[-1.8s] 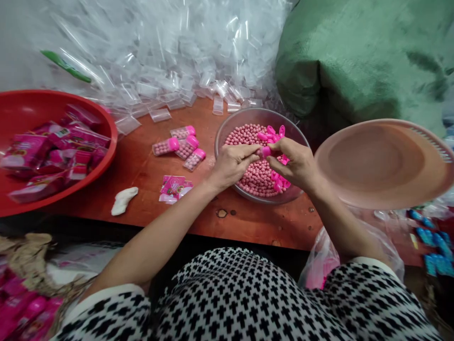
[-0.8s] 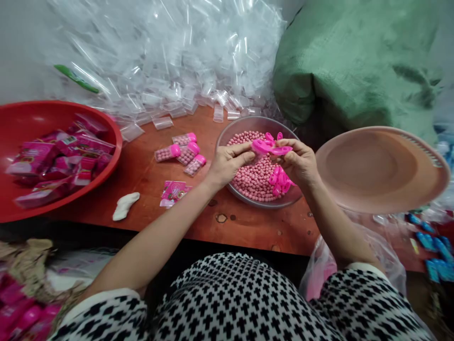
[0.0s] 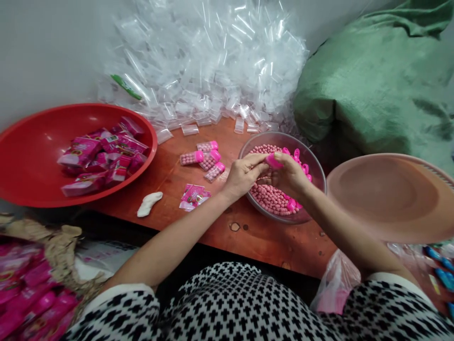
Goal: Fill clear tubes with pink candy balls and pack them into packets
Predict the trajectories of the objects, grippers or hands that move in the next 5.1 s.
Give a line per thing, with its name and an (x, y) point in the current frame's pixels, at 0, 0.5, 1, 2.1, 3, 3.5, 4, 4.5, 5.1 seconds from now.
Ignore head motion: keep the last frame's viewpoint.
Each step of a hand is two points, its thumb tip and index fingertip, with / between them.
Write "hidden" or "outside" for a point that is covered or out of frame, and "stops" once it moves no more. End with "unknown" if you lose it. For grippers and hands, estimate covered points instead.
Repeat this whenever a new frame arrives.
clear candy tube with pink cap: (270, 163) (209, 147) hidden (211, 149) stops
clear plastic tube: hidden (238, 129) (233, 116) (272, 164) (260, 173) (273, 164) (264, 151) (271, 154) (270, 154)
pink plastic cap: hidden hidden hidden hidden hidden hidden hidden (278, 155) (284, 165)
left hand: (269, 164)/(276, 158) (214, 150)/(218, 150) (220, 132)/(214, 121) (265, 167)/(269, 159) (256, 159)/(259, 149) (269, 165)/(272, 160) (269, 158)/(267, 148) (272, 165)/(272, 152) (276, 160)/(271, 152)
right hand: (274, 153)/(264, 167) (243, 125)/(234, 123) (229, 130)/(230, 123) (271, 177)/(274, 163) (258, 185)/(253, 179) (276, 175)/(273, 160) (270, 176)/(269, 172) (278, 157)/(278, 157) (288, 163)/(284, 162)

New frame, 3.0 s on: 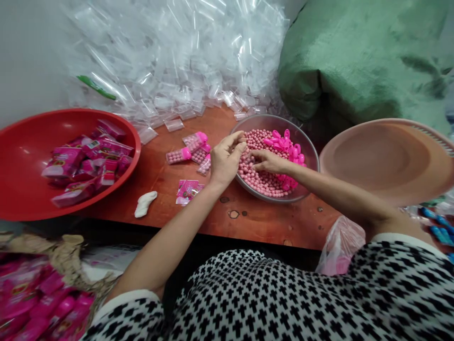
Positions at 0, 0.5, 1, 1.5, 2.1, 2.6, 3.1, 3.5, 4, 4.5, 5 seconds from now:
clear plastic tube: (251, 159) (261, 147) (251, 135) (258, 136) (257, 136) (261, 138) (264, 138) (261, 145) (261, 149) (267, 149) (260, 146)
pink plastic cap: hidden hidden hidden (269, 138) (276, 147) (274, 138) (278, 137) (271, 142) (269, 147) (280, 145) (266, 143)
left hand: (243, 145)/(245, 133) (258, 149)/(260, 143) (256, 141)/(253, 131) (260, 147)/(259, 134) (263, 142)/(258, 135) (263, 143)/(260, 136) (266, 146)/(265, 138) (263, 149)/(268, 140) (265, 149)/(268, 144) (269, 151)/(270, 144) (265, 143)/(266, 140)
right hand: (251, 171)/(245, 166) (264, 158)/(261, 143) (262, 161)/(261, 156) (268, 140)/(268, 140) (278, 145)/(274, 144) (270, 141)/(266, 138) (274, 142)/(272, 134) (272, 146)/(269, 143) (271, 152)/(266, 147) (288, 140)/(274, 144) (260, 129)/(255, 144)

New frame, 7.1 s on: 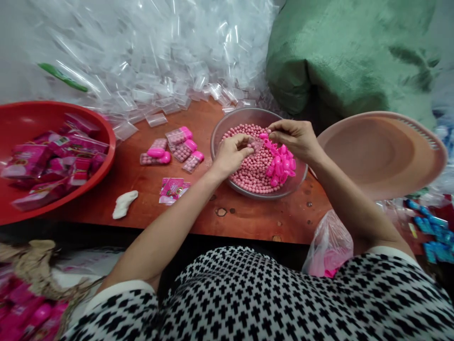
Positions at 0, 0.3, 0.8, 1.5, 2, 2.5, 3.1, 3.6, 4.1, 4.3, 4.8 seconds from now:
clear plastic tube: (255, 145) (255, 147) (253, 144) (250, 140) (255, 143) (252, 142) (252, 141) (251, 143) (252, 154) (254, 154) (254, 142)
pink plastic cap: hidden hidden hidden (269, 171) (262, 153) (261, 148) (262, 141) (258, 140) (259, 153) (261, 154) (261, 139)
left hand: (254, 151)/(256, 143) (254, 152)/(257, 145) (254, 153)/(257, 144) (256, 145)/(254, 139) (260, 144)/(253, 142) (257, 141)/(252, 139) (258, 141)/(255, 138) (253, 146)/(260, 139) (255, 156)/(263, 153) (257, 158)/(263, 159) (257, 144)/(259, 138)
right hand: (269, 136)/(265, 135) (262, 135)/(256, 133) (259, 140)/(251, 138) (271, 170)/(267, 172) (261, 144)/(259, 141) (259, 149)/(260, 140) (260, 146)/(258, 141) (260, 144)/(253, 137) (260, 161)/(254, 151) (261, 164)/(255, 153) (284, 141)/(275, 132)

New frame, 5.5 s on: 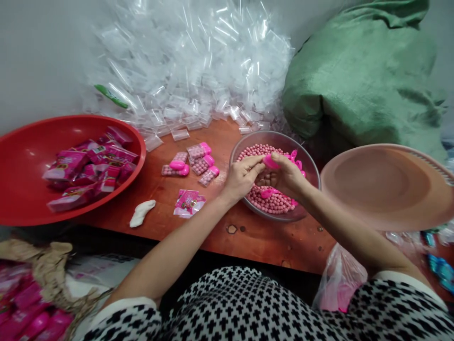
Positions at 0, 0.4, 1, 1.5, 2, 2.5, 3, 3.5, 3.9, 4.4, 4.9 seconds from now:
clear plastic tube: (265, 164) (201, 153) (197, 154) stops
clear plastic tube: hidden (246, 128) (243, 130) (243, 131) (257, 157) (252, 171) (263, 158) (271, 159) stops
pink plastic cap: (271, 162) (209, 151) stops
pink plastic cap: (268, 192) (268, 192) (268, 192) (268, 192) (268, 192) (268, 192) (268, 192) (268, 192) (268, 192) (270, 187) (276, 163)
left hand: (265, 164)/(272, 159) (205, 145)/(208, 151) (214, 155)/(216, 155) (222, 163)/(226, 163) (234, 171)/(237, 165) (238, 169)/(240, 162) (260, 162)/(259, 162) (267, 164)/(266, 160) (269, 168)/(271, 167) (271, 162)/(269, 159) (274, 158)/(269, 158)
right hand: (270, 154)/(263, 168) (254, 120)/(251, 111) (247, 135)/(245, 132) (244, 135)/(243, 131) (258, 158)/(260, 160) (255, 176)/(254, 167) (266, 168)/(264, 153) (271, 165)/(265, 156) (269, 170)/(273, 168) (269, 192)/(267, 188) (273, 168)/(272, 159)

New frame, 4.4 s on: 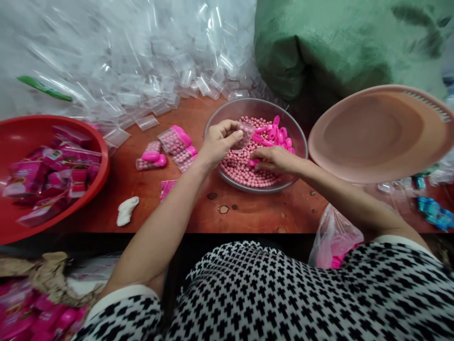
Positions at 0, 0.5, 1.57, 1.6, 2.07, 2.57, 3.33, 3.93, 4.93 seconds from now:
clear plastic tube: (243, 134) (242, 132) (241, 140) (241, 140) (237, 126) (241, 132) (195, 134) (167, 135) (167, 135)
clear plastic tube: hidden hidden hidden hidden hidden hidden (237, 143) (240, 148) (251, 133)
pink plastic cap: (255, 162) (256, 134) (250, 139) (250, 139) (245, 119) (249, 128) (204, 128) (175, 128) (175, 128)
left hand: (247, 133)/(245, 130) (248, 127)/(245, 129) (244, 143)/(243, 152) (244, 144)/(243, 153) (242, 125)/(247, 124) (243, 135)/(250, 130) unknown
right hand: (254, 166)/(252, 163) (251, 139)/(250, 130) (253, 144)/(240, 136) (254, 144)/(240, 138) (263, 128)/(251, 112) (247, 123)/(243, 132) (238, 145)/(244, 141) (239, 148)/(241, 153) (257, 135)/(256, 129)

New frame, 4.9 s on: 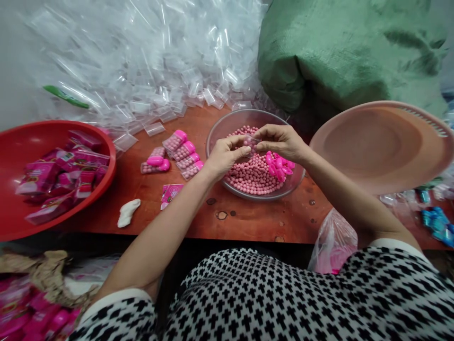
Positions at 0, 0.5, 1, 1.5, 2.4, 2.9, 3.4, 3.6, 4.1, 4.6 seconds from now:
clear plastic tube: (250, 143) (246, 141) (246, 144) (242, 139) (244, 140) (246, 152) (242, 147) (241, 139) (249, 150) (235, 140)
pink plastic cap: hidden hidden (259, 146) (254, 142) (250, 137) (254, 149) (247, 144) (244, 134) (254, 146) (238, 135)
left hand: (256, 149)/(253, 141) (248, 148)/(247, 138) (248, 150)/(247, 141) (246, 141)/(243, 135) (248, 146)/(251, 138) (248, 154)/(255, 147) (246, 149)/(251, 143) (244, 139)/(245, 133) (248, 152)/(253, 145) (232, 141)/(238, 134)
right hand: (256, 145)/(255, 139) (252, 166)/(252, 170) (259, 133)/(257, 132) (254, 144)/(255, 144) (254, 141)/(249, 131) (257, 156)/(246, 148) (250, 151)/(243, 142) (262, 143)/(256, 125) (256, 138)/(250, 151) (236, 122)/(233, 144)

